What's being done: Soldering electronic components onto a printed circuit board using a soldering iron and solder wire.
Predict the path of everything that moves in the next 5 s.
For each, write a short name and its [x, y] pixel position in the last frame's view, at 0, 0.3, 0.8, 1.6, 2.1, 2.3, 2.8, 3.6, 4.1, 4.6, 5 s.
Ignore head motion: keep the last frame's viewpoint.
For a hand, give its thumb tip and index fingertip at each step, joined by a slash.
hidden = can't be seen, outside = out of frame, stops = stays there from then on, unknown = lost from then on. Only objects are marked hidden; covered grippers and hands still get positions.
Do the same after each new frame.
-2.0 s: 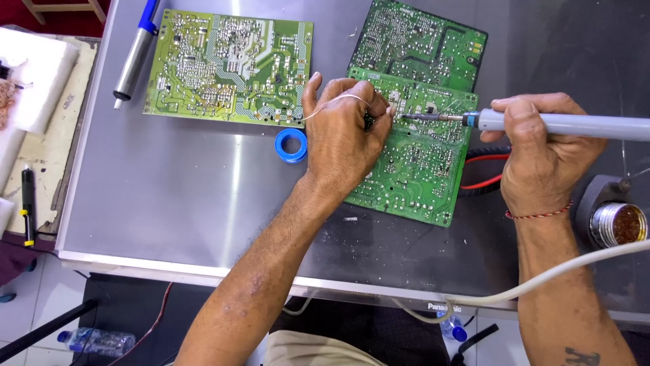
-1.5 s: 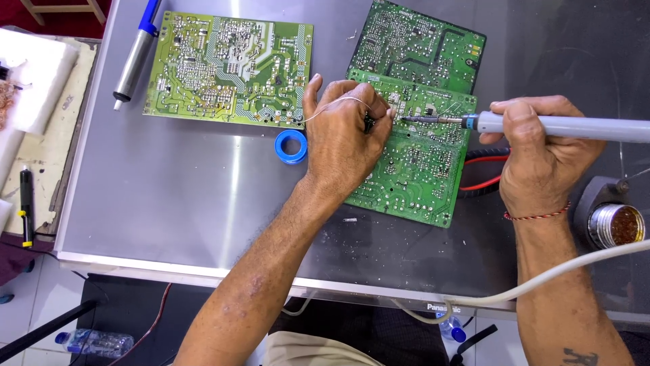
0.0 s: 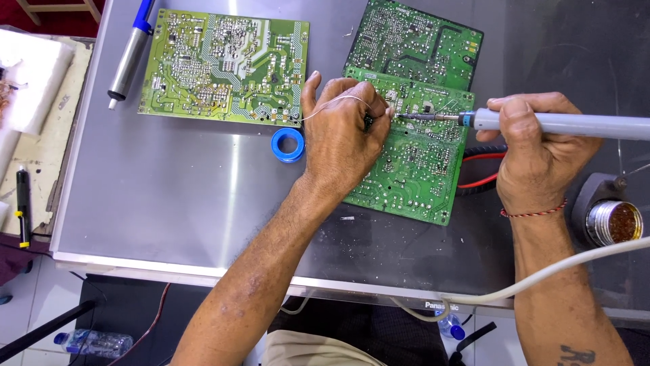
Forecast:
grey soldering iron: [525, 121] [527, 121] [526, 121] [537, 116] [546, 114] [551, 113] [546, 116] [538, 118] [528, 116] [524, 117] [520, 117]
thin silver solder wire: [340, 97] [340, 97] [340, 97] [330, 90] [327, 62] [322, 61] [325, 65] [329, 69] [333, 67] stops
left hand: [390, 116]/[377, 118] [389, 116]/[376, 118] [389, 116]/[377, 118] [381, 106]/[375, 104] [392, 86]/[387, 78] [385, 86]/[376, 85] [390, 89]/[380, 92] [384, 93]/[373, 91] [385, 90]/[376, 83] stops
right hand: [512, 101]/[498, 109] [514, 100]/[497, 107] [512, 101]/[497, 105] [529, 103]/[513, 112] [530, 101]/[519, 108] [533, 98]/[522, 108] [527, 103]/[518, 110] [518, 101]/[510, 107] [509, 97]/[499, 102] [504, 97]/[494, 102] [499, 97]/[491, 102]

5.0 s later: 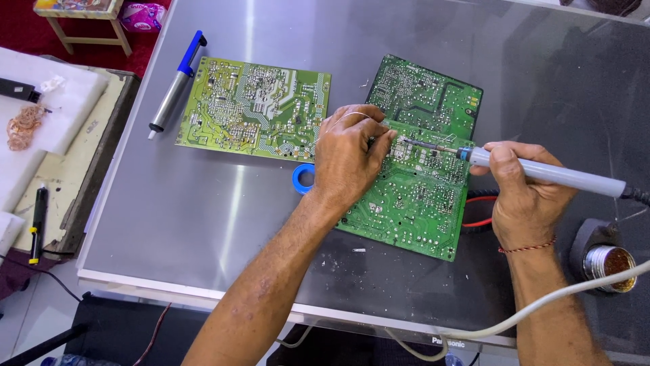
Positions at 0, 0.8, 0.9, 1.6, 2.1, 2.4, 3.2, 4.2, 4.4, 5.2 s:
grey soldering iron: [518, 166] [519, 165] [517, 165] [518, 166] [518, 166] [518, 165] [532, 170] stops
thin silver solder wire: [352, 113] [354, 113] [353, 113] [353, 115] [351, 114] [352, 115] [363, 127] stops
left hand: [394, 134]/[387, 131] [395, 134]/[387, 134] [394, 134]/[387, 133] [396, 134]/[388, 134] [394, 133]/[387, 129] [396, 135]/[391, 128] [404, 147]/[401, 139] [404, 149]/[400, 144] stops
right hand: [499, 148]/[491, 151] [499, 147]/[493, 151] [499, 147]/[492, 152] [500, 147]/[492, 151] [499, 148]/[492, 150] [500, 147]/[492, 149] [518, 153]/[510, 160] [515, 152]/[507, 160] [514, 153]/[506, 161] [515, 153]/[509, 165]

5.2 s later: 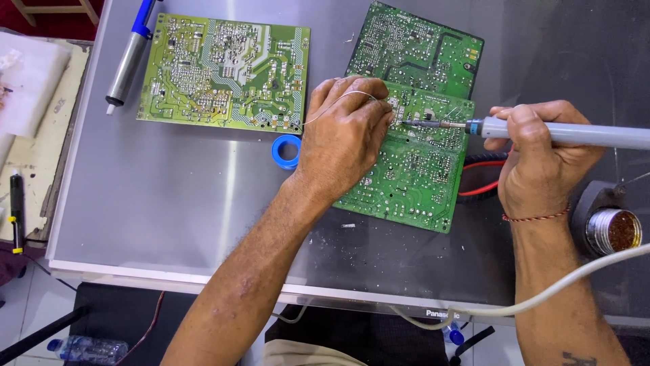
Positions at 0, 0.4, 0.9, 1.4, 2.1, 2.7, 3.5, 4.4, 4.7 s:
grey soldering iron: [533, 130] [533, 131] [534, 130] [532, 127] [535, 124] [533, 129] [530, 132] [524, 144] [524, 143]
right hand: [519, 111]/[512, 126] [518, 112]/[509, 124] [518, 111]/[511, 126] [518, 106]/[516, 128] [519, 104]/[517, 123] [516, 110]/[512, 122] [513, 113]/[508, 125] [512, 123]/[511, 138] [512, 120]/[510, 136]

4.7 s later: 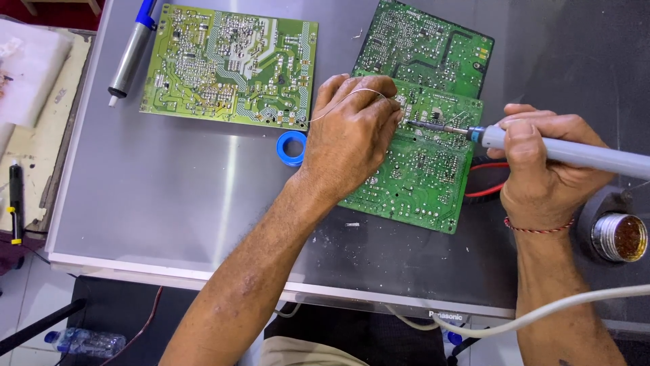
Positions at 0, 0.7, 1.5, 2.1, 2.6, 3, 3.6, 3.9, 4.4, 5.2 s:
grey soldering iron: [534, 145] [537, 142] [548, 135] [567, 127] [560, 125] stops
thin silver solder wire: [355, 90] [355, 91] [353, 89] [350, 85] [359, 101] [361, 104] stops
left hand: [402, 111]/[397, 106] [401, 110]/[397, 107] [401, 110]/[395, 105] [404, 109]/[401, 102] [412, 124]/[407, 116] [413, 123]/[410, 117] stops
right hand: [523, 121]/[520, 139] [526, 118]/[526, 130] [539, 113]/[537, 132] [550, 113]/[555, 125] [544, 108]/[547, 128] [541, 108]/[543, 129] [548, 107]/[549, 128] [547, 108]/[544, 128] [545, 107]/[542, 128] [546, 109]/[549, 129]

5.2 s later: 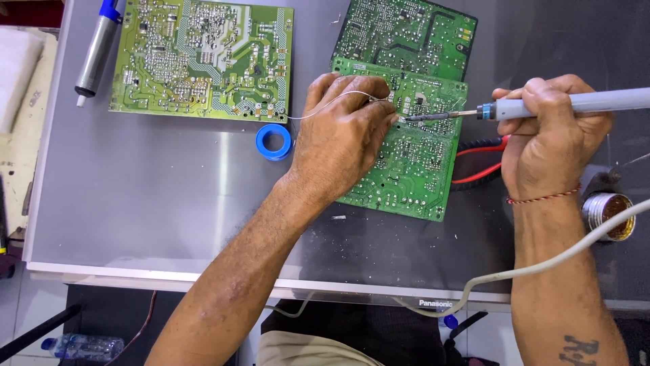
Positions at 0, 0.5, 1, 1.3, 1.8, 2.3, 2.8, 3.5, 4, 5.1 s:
grey soldering iron: [544, 106] [544, 105] [545, 104] [544, 104] [545, 105] [544, 105] [545, 106] [545, 107] [544, 110] [534, 131]
right hand: [530, 88]/[533, 109] [528, 88]/[531, 109] [530, 88]/[534, 109] [529, 87]/[532, 111] [530, 89]/[535, 112] [529, 86]/[535, 108] [529, 90]/[531, 109] [528, 87]/[528, 110] [530, 90]/[529, 114] [525, 108]/[524, 122]

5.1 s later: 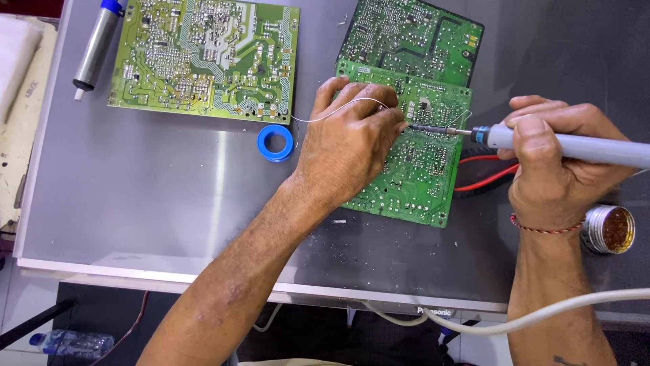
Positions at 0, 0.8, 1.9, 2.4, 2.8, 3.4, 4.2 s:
grey soldering iron: [541, 142] [542, 141] [543, 139] [545, 140] [545, 141] [551, 137] [562, 128]
thin silver solder wire: [351, 101] [351, 100] [352, 100] [352, 100] [352, 100] [350, 88] [337, 37]
left hand: [405, 121]/[404, 118] [405, 120]/[405, 117] [404, 121]/[404, 118] [405, 119]/[404, 114] [404, 118]/[403, 115] [409, 114]/[404, 106] [408, 67]/[385, 74]
right hand: [533, 119]/[530, 133] [533, 122]/[533, 134] [535, 116]/[534, 134] [538, 120]/[538, 132] [535, 121]/[535, 134] [543, 116]/[543, 131] [554, 113]/[549, 123]

